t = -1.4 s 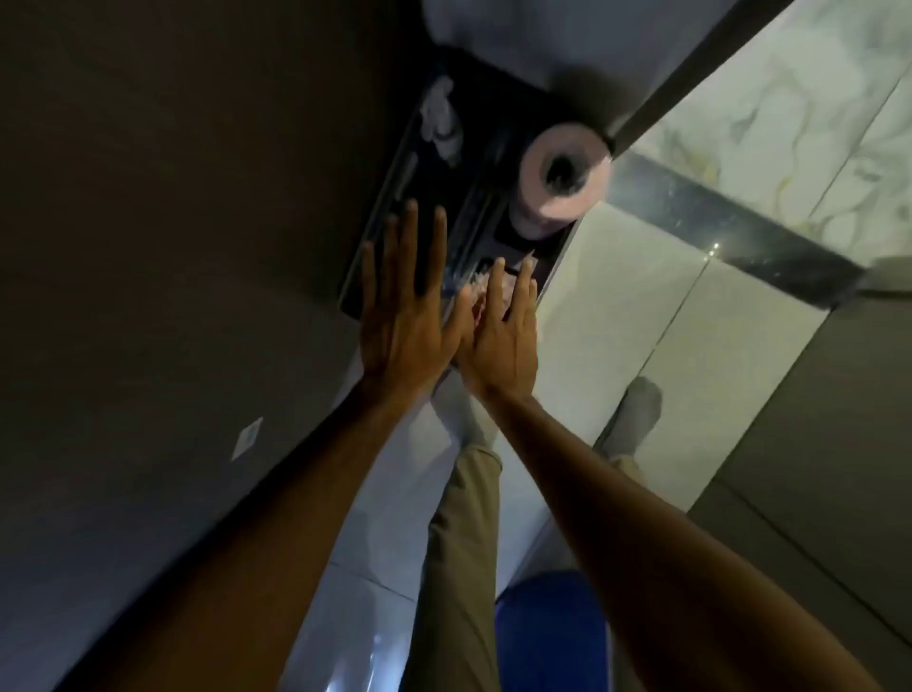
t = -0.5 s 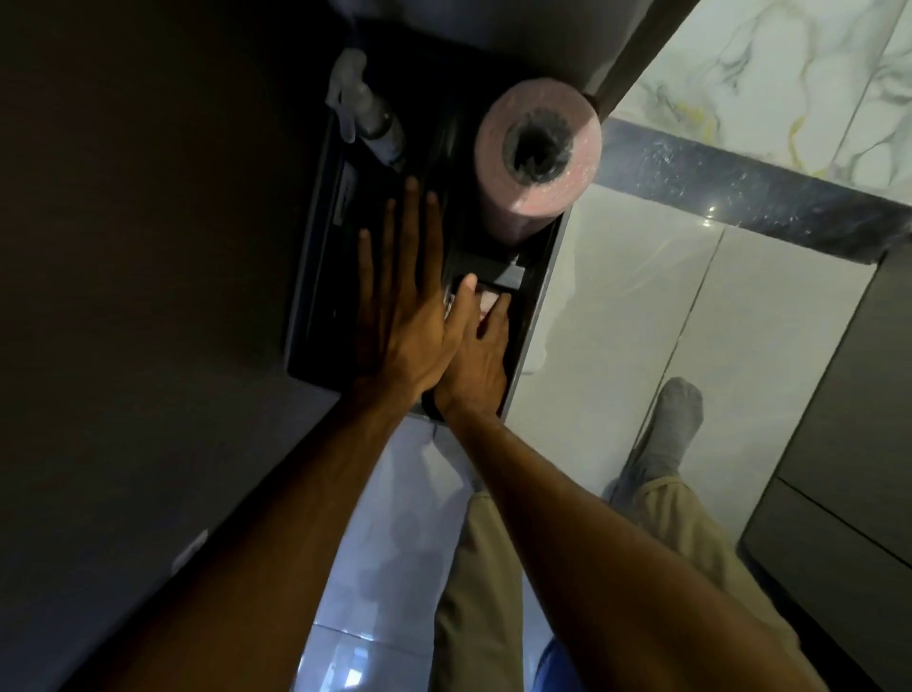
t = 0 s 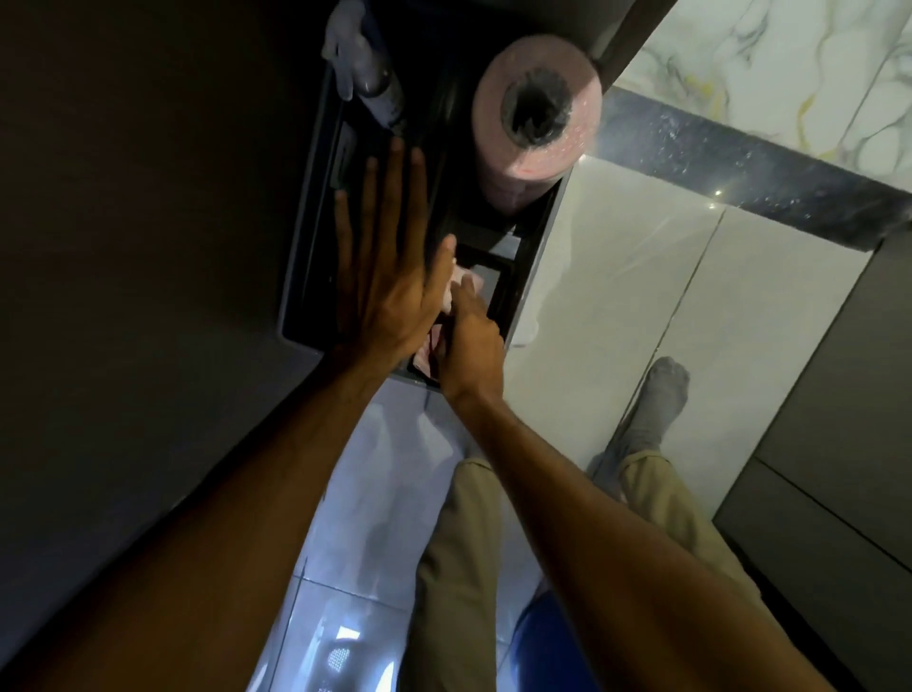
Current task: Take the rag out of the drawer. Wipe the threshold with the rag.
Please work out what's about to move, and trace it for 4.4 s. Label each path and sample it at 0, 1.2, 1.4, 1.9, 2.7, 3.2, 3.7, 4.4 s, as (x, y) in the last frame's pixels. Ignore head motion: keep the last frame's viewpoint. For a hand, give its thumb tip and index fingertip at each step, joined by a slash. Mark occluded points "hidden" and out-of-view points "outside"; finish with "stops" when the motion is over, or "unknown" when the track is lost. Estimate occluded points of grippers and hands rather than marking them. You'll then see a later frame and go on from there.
pink and white checked rag: (450, 314) (732, 173) (692, 162) (675, 139) (657, 146) (652, 135) (647, 127) (712, 175)
left hand: (445, 231)/(397, 168) (686, 220)/(651, 181) (636, 224)/(615, 191) (614, 218)/(604, 189) (607, 216)/(591, 184) (600, 217)/(579, 189) (604, 216)/(584, 188) (635, 220)/(631, 183)
right hand: (442, 328)/(458, 278) (712, 188)/(733, 156) (665, 196)/(701, 158) (661, 155)/(675, 135) (643, 170)/(658, 131) (638, 167)/(644, 127) (630, 153)/(643, 111) (684, 205)/(708, 168)

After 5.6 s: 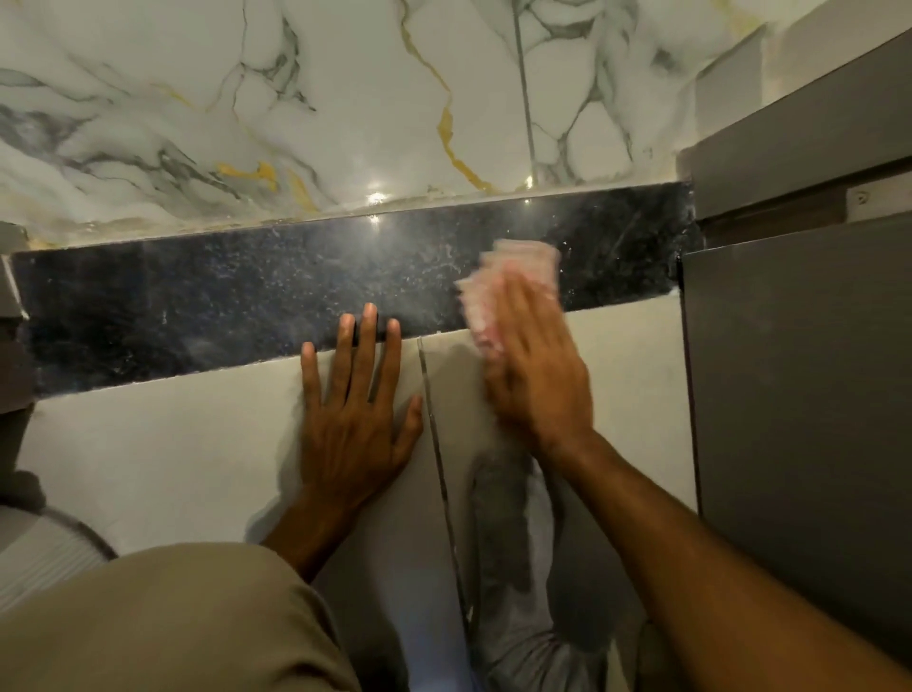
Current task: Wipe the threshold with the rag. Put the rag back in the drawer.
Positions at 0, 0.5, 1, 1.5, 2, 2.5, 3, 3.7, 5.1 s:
pink and white checked rag: (507, 290) (581, 262) (641, 230) (565, 220) (418, 212) (285, 247) (170, 267) (102, 336) hidden
left hand: (407, 391)/(377, 324) (432, 377)/(404, 312) (436, 376)/(410, 310) (408, 388)/(376, 323) (346, 413)/(291, 362) (267, 442)/(197, 403) (235, 453)/(152, 429) (227, 462)/(143, 443) unknown
right hand: (491, 339)/(508, 275) (563, 307)/(598, 232) (610, 242)/(663, 201) (507, 237)/(550, 177) (398, 254)/(403, 178) (272, 307)/(251, 230) (162, 321)/(148, 239) (135, 371)/(67, 316) unknown

